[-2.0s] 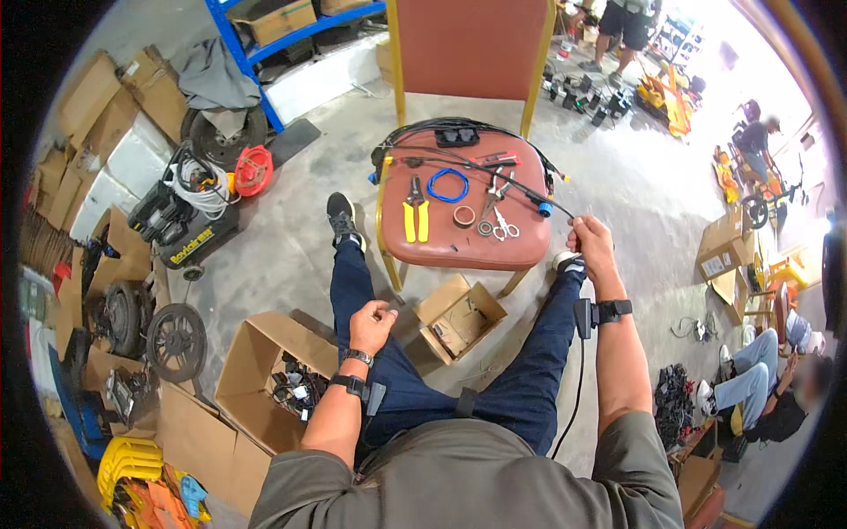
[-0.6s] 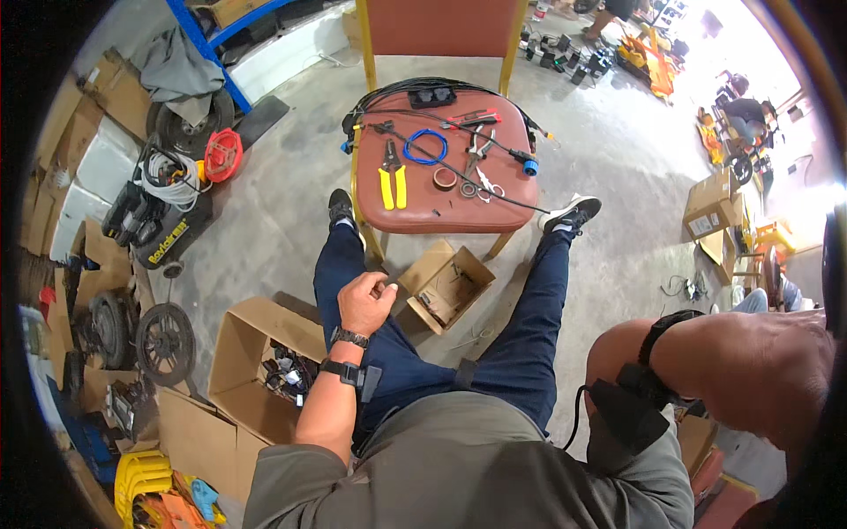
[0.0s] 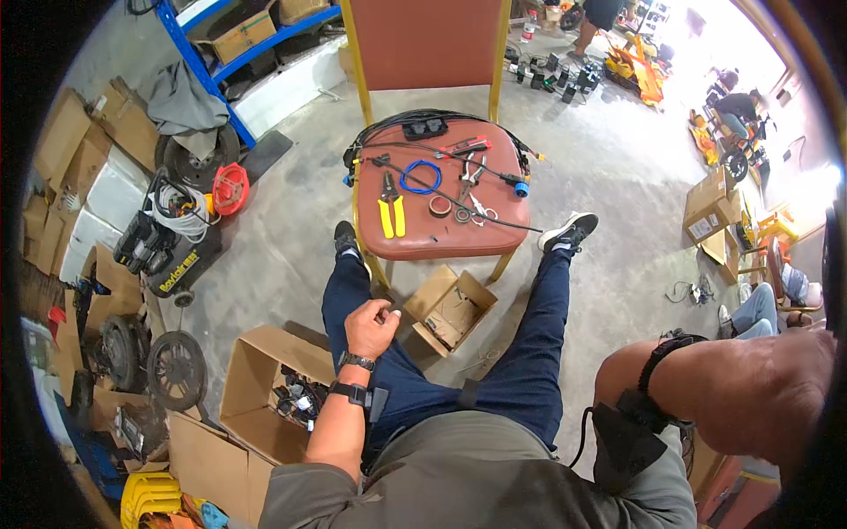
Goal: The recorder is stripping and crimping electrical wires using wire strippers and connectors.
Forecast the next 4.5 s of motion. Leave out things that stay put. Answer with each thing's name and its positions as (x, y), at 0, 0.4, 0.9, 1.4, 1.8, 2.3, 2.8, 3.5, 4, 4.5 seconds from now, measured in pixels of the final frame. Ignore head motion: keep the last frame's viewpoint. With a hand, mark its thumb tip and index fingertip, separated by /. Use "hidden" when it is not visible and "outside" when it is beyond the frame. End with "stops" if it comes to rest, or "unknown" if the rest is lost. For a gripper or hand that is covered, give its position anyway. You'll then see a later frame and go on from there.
short black cable with connectors: (459, 205) (459, 205) (459, 205) (451, 202) (444, 207) (445, 189) (377, 192) (445, 314) (492, 330) (485, 339)
left hand: (396, 312)/(389, 306) (399, 313)/(392, 306) (394, 315)/(388, 308) (390, 315)/(384, 307) (400, 317)/(393, 309) (399, 316)/(393, 310) (389, 311)/(380, 303) (393, 299)/(400, 302) (482, 332)/(484, 325) (477, 348)/(475, 351)
right hand: (757, 415)/(753, 409) (745, 397)/(742, 384) (696, 362)/(685, 342) (498, 226)/(497, 204) (509, 238)/(507, 228) (499, 213)/(502, 213) (471, 223)/(465, 219) (549, 352)/(550, 350) (517, 342)/(521, 339) (506, 346)/(515, 344)

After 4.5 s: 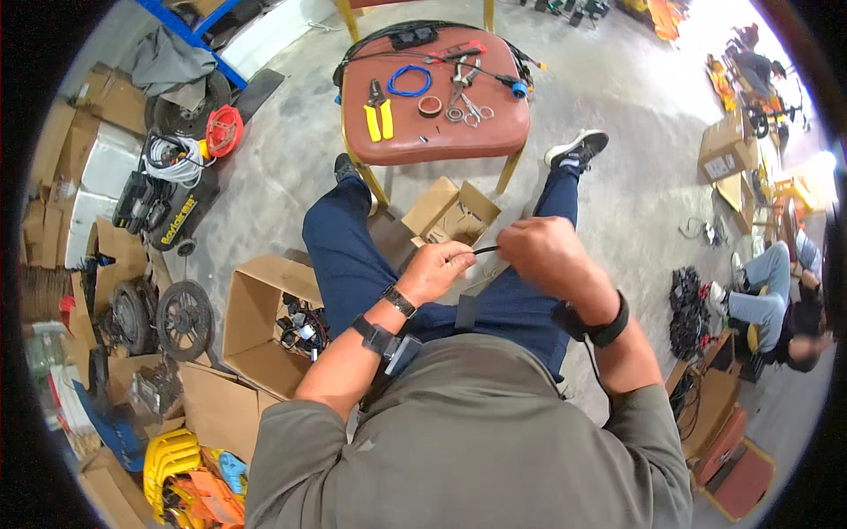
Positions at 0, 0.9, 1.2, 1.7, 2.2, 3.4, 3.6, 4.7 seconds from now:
short black cable with connectors: (484, 250) (442, 208) (443, 210) (451, 214) (450, 214) (441, 229) (451, 234) (451, 249)
yellow-handled wire stripper: (377, 108) (377, 108) (377, 108) (377, 108) (375, 111) (490, 268) (488, 276) (475, 264)
left hand: (473, 257)/(472, 261) (441, 234)/(451, 251) (442, 235)/(454, 243) (448, 239)/(459, 246) (448, 235)/(456, 255) (433, 248)/(442, 246) (442, 255)/(449, 240) (444, 260)/(455, 264)
right hand: (503, 252)/(513, 250) (471, 127)/(474, 124) (482, 108)/(478, 97) (486, 100)/(466, 83) (389, 130)/(389, 113) (500, 285)/(485, 269) (499, 295)/(482, 270) (499, 290)/(480, 252)

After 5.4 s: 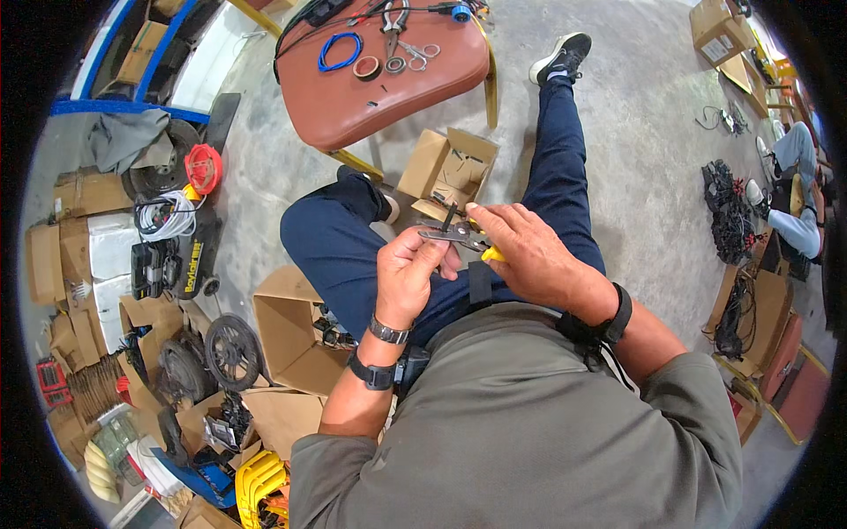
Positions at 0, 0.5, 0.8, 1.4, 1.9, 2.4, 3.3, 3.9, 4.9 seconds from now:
short black cable with connectors: (447, 221) (451, 230) (457, 232) (452, 228) (453, 219) (450, 215) (465, 192) (479, 213) (419, 203)
yellow-handled wire stripper: (475, 241) (474, 240) (476, 241) (481, 240) (483, 234) (480, 231) (495, 211) (512, 219) (447, 137)
left hand: (440, 238)/(452, 239) (442, 245)/(451, 250) (444, 250)/(453, 252) (439, 247)/(451, 247) (438, 241)/(458, 247) (440, 238)/(453, 243) (455, 213)/(456, 216) (467, 240)/(481, 251) (418, 210)/(408, 209)
right hand: (490, 258)/(474, 208) (503, 256)/(481, 211) (507, 250)/(483, 211) (504, 251)/(489, 223) (502, 248)/(497, 225) (500, 250)/(491, 219) (500, 237)/(509, 218) (516, 231)/(492, 207) (437, 176)/(442, 160)

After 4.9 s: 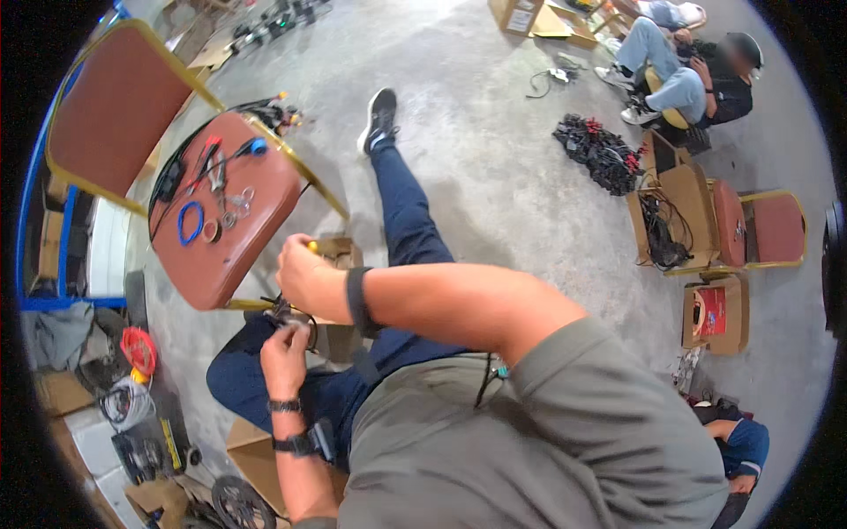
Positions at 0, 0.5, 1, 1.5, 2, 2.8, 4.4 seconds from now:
short black cable with connectors: (302, 321) hidden hidden hidden hidden (341, 312) (315, 326)
yellow-handled wire stripper: (307, 250) (294, 274) (330, 296) (337, 312) (348, 316) (359, 284) (336, 323)
left hand: (302, 328)/(297, 330) (498, 317)/(478, 292) (515, 348)/(492, 344) (512, 366)/(492, 361) (520, 367)/(508, 361) (326, 351)/(320, 352) (313, 348)/(318, 342)
right hand: (304, 293)/(302, 277) (311, 308)/(306, 292) (335, 324)/(338, 314) (353, 333)/(358, 329) (362, 333)/(368, 334) (380, 293)/(386, 286) (365, 311)/(328, 292)

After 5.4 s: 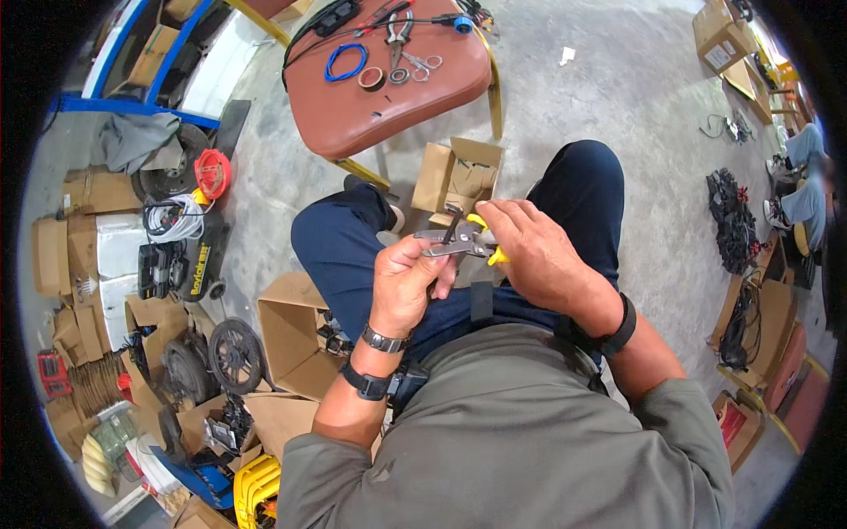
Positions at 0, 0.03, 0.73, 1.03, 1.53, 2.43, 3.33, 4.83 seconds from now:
short black cable with connectors: (450, 230) (450, 230) (456, 235) (454, 228) (452, 204) (425, 180) (475, 186) (467, 211)
yellow-handled wire stripper: (474, 239) (474, 239) (484, 246) (481, 242) (484, 225) (458, 196) (500, 213) (491, 229)
left hand: (439, 250)/(450, 248) (440, 251)/(450, 249) (447, 256)/(465, 257) (451, 253)/(464, 258) (454, 229)/(459, 238) (423, 205)/(437, 218) (473, 216)/(467, 217) (465, 236)/(475, 244)
right hand: (508, 246)/(487, 207) (508, 246)/(487, 207) (510, 248)/(501, 233) (511, 248)/(504, 234) (523, 239)/(520, 228) (481, 203)/(480, 185) (530, 234)/(532, 222) (521, 238)/(516, 222)

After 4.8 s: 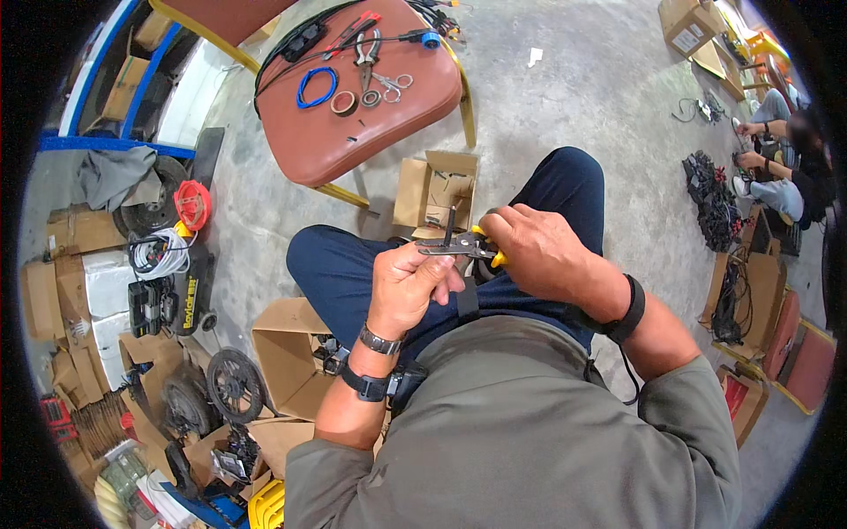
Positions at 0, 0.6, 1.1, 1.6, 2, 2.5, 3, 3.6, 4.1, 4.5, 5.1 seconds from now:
short black cable with connectors: (449, 230) (447, 221) (449, 229) (447, 224) (446, 227) (448, 219) (451, 226) (452, 214) (447, 229) (450, 229) (434, 202)
yellow-handled wire stripper: (474, 245) (475, 237) (475, 248) (475, 240) (470, 247) (472, 239) (475, 248) (475, 239) (471, 240) (474, 244) (463, 224)
left hand: (450, 255)/(460, 261) (440, 241)/(448, 246) (446, 253)/(455, 258) (442, 248)/(456, 253) (443, 251)/(454, 256) (444, 246)/(447, 252) (450, 253)/(457, 261) (446, 238)/(434, 251) (445, 250)/(458, 258) (452, 258)/(459, 263) (438, 226)/(445, 235)
right hand: (503, 250)/(498, 236) (510, 242)/(506, 228) (509, 255)/(503, 240) (506, 243)/(505, 231) (504, 259)/(500, 243) (506, 251)/(505, 238) (506, 257)/(502, 243) (486, 263)/(506, 246) (499, 244)/(493, 228) (502, 249)/(492, 231) (496, 241)/(498, 227)

